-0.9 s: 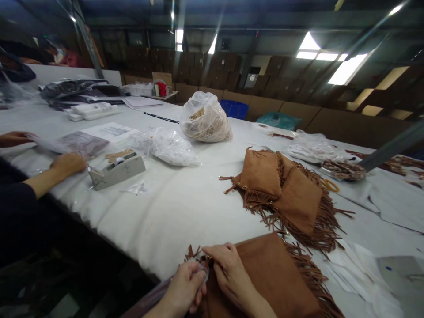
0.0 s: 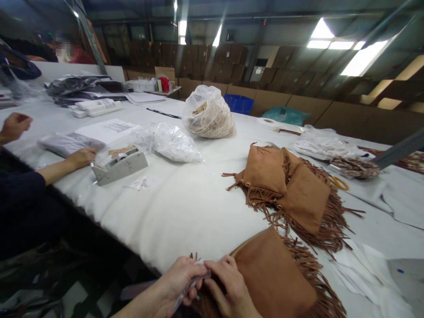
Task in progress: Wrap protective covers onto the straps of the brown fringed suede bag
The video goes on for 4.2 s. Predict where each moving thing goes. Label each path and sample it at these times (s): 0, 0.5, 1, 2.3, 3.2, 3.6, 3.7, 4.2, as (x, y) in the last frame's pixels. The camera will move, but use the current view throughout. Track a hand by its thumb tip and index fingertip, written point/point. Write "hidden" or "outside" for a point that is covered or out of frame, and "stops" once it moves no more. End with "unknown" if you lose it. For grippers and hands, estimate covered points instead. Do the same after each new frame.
brown fringed suede bag: (264, 276) (264, 279) (267, 280) (279, 289) (285, 293) (273, 297) (271, 294) (285, 299)
translucent protective sleeve: (190, 284) (197, 272) (198, 285) (230, 229) (249, 240) (248, 243) (240, 242) (243, 240)
left hand: (210, 262)/(203, 280) (212, 283)/(203, 287) (216, 270)/(213, 281) (235, 243)/(237, 243) (239, 248)/(239, 247) (239, 253)/(234, 247) (237, 255)/(230, 245) (240, 250)/(237, 244)
right hand: (211, 281)/(205, 264) (206, 284)/(202, 281) (211, 280)/(206, 286) (237, 254)/(229, 245) (244, 239)/(240, 244) (288, 260)/(278, 249) (349, 288)/(332, 280) (242, 254)/(240, 246)

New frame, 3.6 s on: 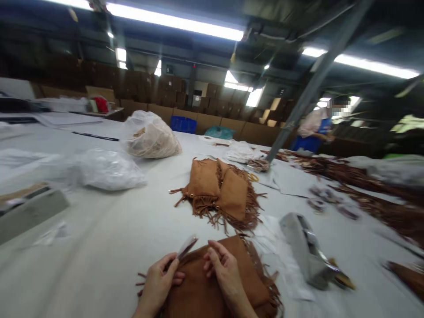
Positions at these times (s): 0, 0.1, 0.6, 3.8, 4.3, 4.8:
brown fringed suede bag: (209, 284) (209, 283) (214, 280) hidden hidden (202, 273)
translucent protective sleeve: (187, 246) (182, 249) (181, 245) hidden hidden (181, 238)
right hand: (212, 245)/(209, 240) (245, 246)/(241, 246) (179, 259)/(179, 252) (331, 282)/(329, 290) unknown

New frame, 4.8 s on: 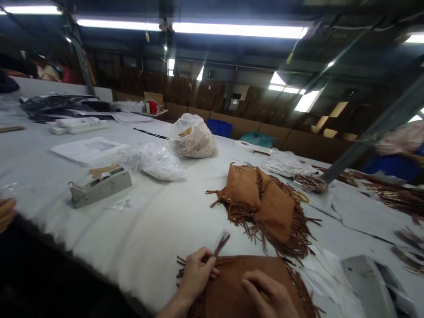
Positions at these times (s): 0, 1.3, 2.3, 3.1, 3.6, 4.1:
left hand: (214, 254)/(215, 257) (212, 251)/(214, 254) (209, 251)/(210, 252) (207, 261)/(217, 255) (206, 258)/(214, 247) (209, 241)/(208, 240)

